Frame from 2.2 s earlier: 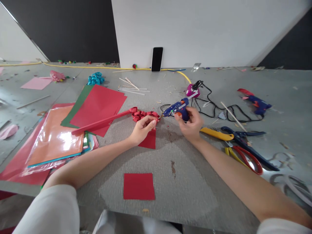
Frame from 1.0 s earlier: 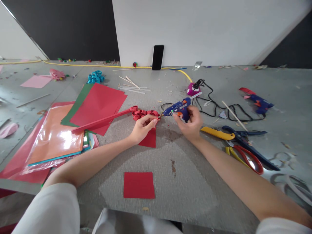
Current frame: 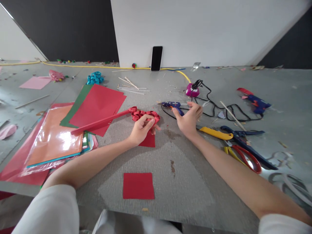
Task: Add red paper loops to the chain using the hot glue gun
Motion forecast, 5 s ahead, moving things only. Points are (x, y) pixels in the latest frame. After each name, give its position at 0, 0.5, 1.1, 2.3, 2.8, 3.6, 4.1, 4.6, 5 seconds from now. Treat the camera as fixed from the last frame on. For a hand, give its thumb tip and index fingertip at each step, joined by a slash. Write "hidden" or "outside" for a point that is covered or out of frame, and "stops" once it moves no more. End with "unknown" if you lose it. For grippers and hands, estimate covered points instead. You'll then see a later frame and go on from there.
left hand: (156, 119)/(154, 122) (160, 125)/(156, 127) (158, 125)/(158, 126) (157, 125)/(158, 126) (159, 126)/(159, 129) (161, 128)/(158, 133) (160, 129)/(156, 135) stops
right hand: (174, 109)/(186, 105) (161, 124)/(160, 126) (161, 125)/(160, 127) (162, 125)/(161, 126) (162, 124)/(161, 125) (162, 123)/(163, 128) (158, 124)/(160, 129) (161, 122)/(164, 129) (164, 121)/(165, 129)

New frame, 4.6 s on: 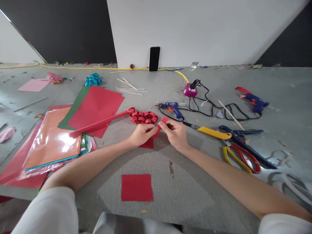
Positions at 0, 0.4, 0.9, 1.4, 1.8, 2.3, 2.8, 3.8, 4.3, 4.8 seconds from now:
left hand: (160, 128)/(155, 137) (160, 129)/(155, 136) (159, 127)/(155, 130) (158, 124)/(155, 134) (158, 125)/(155, 135) (158, 126)/(154, 132) (157, 125)/(153, 131) (159, 129)/(155, 126) (158, 127)/(155, 128) (157, 126)/(156, 126)
right hand: (159, 123)/(162, 130) (162, 122)/(164, 130) (158, 126)/(157, 127) (157, 126)/(158, 128) (156, 127)/(158, 130) (159, 124)/(159, 127) (160, 123)/(164, 117) (160, 123)/(158, 125) (161, 122)/(158, 124) (166, 119)/(164, 123)

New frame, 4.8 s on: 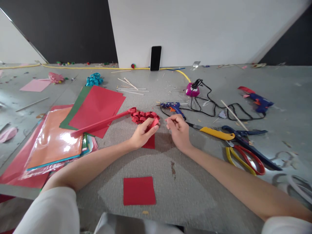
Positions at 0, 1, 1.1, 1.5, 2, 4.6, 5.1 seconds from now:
left hand: (159, 126)/(158, 126) (159, 126)/(157, 126) (159, 125)/(156, 126) (158, 126)/(157, 126) (159, 126)/(157, 126) (155, 118)/(152, 121) (159, 122)/(155, 124)
right hand: (167, 119)/(166, 123) (165, 124)/(162, 129) (169, 125)/(165, 134) (167, 125)/(160, 124) (173, 128)/(160, 128) unknown

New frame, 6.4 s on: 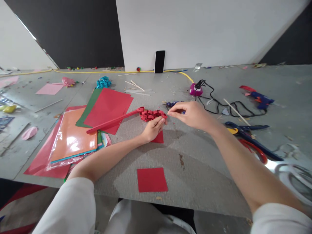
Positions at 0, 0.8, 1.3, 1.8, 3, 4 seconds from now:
left hand: (166, 118)/(166, 125) (164, 117)/(164, 126) (165, 117)/(164, 127) (165, 117)/(164, 127) (150, 126)/(156, 116) (144, 122)/(147, 111)
right hand: (167, 112)/(169, 115) (161, 116)/(164, 122) (159, 112)/(159, 119) (169, 104)/(164, 114) (174, 109)/(167, 116) (173, 110)/(166, 115)

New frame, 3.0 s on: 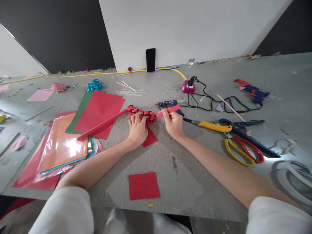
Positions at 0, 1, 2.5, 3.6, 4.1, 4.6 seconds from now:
left hand: (143, 128)/(148, 118) (136, 124)/(138, 112) (143, 114)/(143, 113) (150, 119)/(150, 113) (153, 121)/(147, 116) (149, 118)/(149, 119)
right hand: (164, 110)/(159, 116) (163, 110)/(157, 116) (157, 118)/(151, 114) (158, 114)/(158, 113) (157, 113)/(157, 116) (161, 112)/(156, 118)

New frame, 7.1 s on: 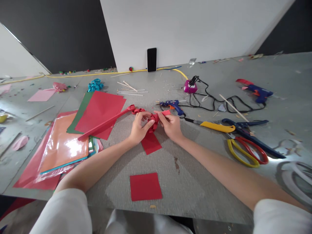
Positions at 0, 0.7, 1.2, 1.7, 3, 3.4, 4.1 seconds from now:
red loop chain with long tail: (144, 112) (145, 114) (149, 116) (146, 113) (146, 118) (145, 116) (145, 119)
left hand: (154, 120)/(152, 116) (150, 118)/(152, 115) (145, 114)/(150, 111) (150, 122)/(151, 112) (155, 123)/(152, 113) (150, 119)/(148, 113) (154, 121)/(149, 113)
right hand: (159, 113)/(153, 115) (157, 117)/(151, 115) (160, 111)/(156, 111) (167, 107)/(163, 106) (160, 112)/(156, 114) (164, 109)/(160, 108) (158, 115)/(165, 119)

